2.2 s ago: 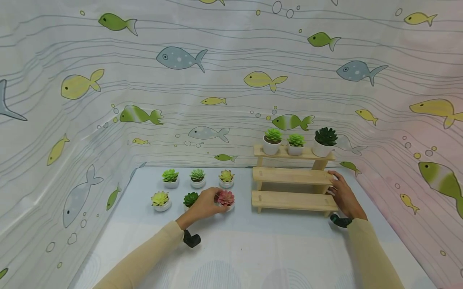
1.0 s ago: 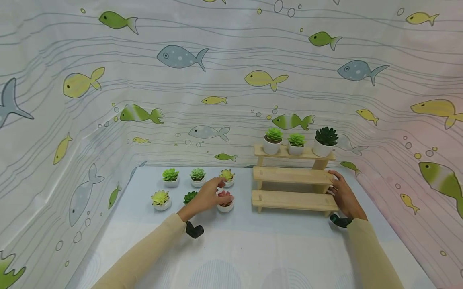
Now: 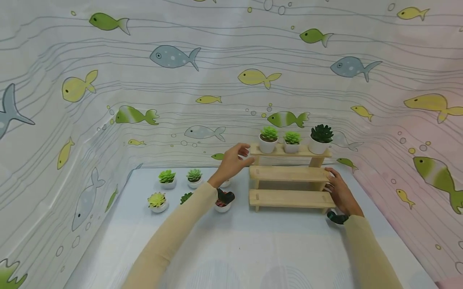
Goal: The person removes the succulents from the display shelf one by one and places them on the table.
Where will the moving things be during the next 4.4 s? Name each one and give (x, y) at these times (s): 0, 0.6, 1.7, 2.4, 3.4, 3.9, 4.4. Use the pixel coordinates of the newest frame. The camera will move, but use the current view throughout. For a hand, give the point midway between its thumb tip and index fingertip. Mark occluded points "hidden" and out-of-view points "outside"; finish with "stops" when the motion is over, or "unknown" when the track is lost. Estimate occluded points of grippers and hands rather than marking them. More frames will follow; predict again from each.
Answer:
large light green succulent in round white pot: (268, 140) (269, 141) (268, 140) (255, 141) (230, 157) (215, 166) (204, 175)
left hand: (249, 152) (261, 139) (265, 139) (253, 141) (226, 158) (212, 168) (200, 176)

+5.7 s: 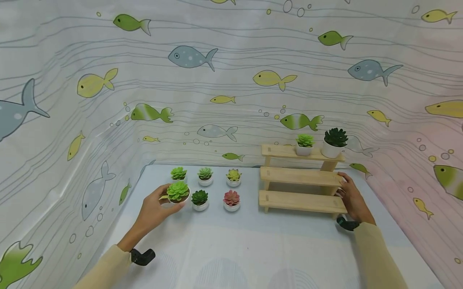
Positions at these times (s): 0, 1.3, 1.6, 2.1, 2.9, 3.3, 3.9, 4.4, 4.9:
large light green succulent in round white pot: (178, 193) (157, 217) stops
left hand: (174, 195) (152, 217) (153, 217) (153, 218) (163, 186) (186, 169) (212, 157) (232, 153) (253, 152)

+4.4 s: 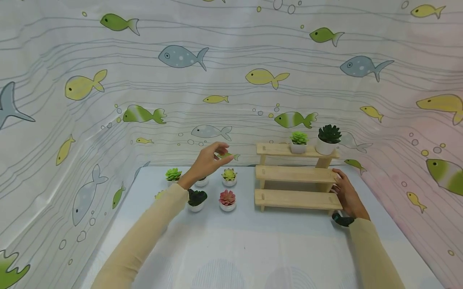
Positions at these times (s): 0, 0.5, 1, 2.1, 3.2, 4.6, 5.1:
light green succulent in small white pot: (299, 143) (299, 143) (299, 143) (299, 143) (297, 143) (282, 146) (271, 148)
left hand: (227, 152) (247, 151) (265, 149) (290, 142) (292, 142) (276, 146) (265, 150)

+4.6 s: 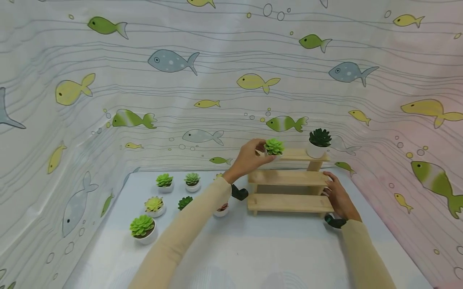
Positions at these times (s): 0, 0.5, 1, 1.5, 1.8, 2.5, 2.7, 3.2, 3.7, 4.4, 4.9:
light green succulent in small white pot: (273, 149) (264, 153) (252, 159) (240, 166) (236, 174) (223, 188) (219, 191) (206, 197) (194, 212) (186, 227) (181, 233)
left hand: (268, 150) (257, 154) (246, 161) (234, 168) (230, 175) (216, 190) (212, 194) (201, 199) (191, 211) (181, 225) (177, 231)

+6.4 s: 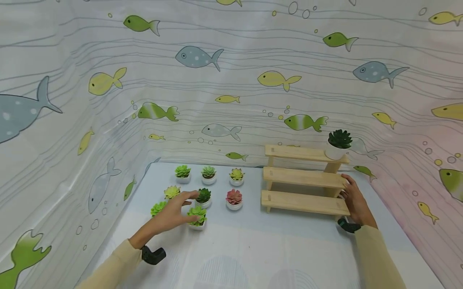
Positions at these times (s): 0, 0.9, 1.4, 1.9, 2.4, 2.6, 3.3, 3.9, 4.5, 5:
left hand: (195, 205) (228, 172) (243, 163) (263, 159) (288, 155) (299, 154) (317, 143) (324, 143) (332, 144) (332, 141)

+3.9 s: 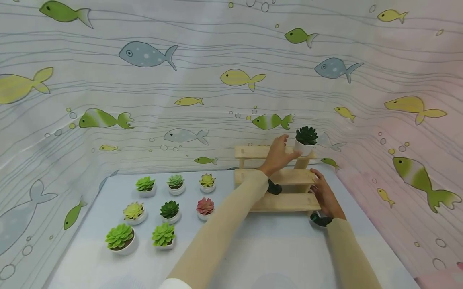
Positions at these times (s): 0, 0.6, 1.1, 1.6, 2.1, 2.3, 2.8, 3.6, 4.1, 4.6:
large dark green succulent in white pot: (305, 140) (306, 141) (306, 142) (306, 142) (305, 145) (303, 144) (294, 142) (285, 145) (270, 149) (253, 155)
left hand: (291, 143) (299, 143) (299, 140) (299, 140) (299, 144) (297, 143) (288, 141) (280, 146) (267, 152) (248, 159)

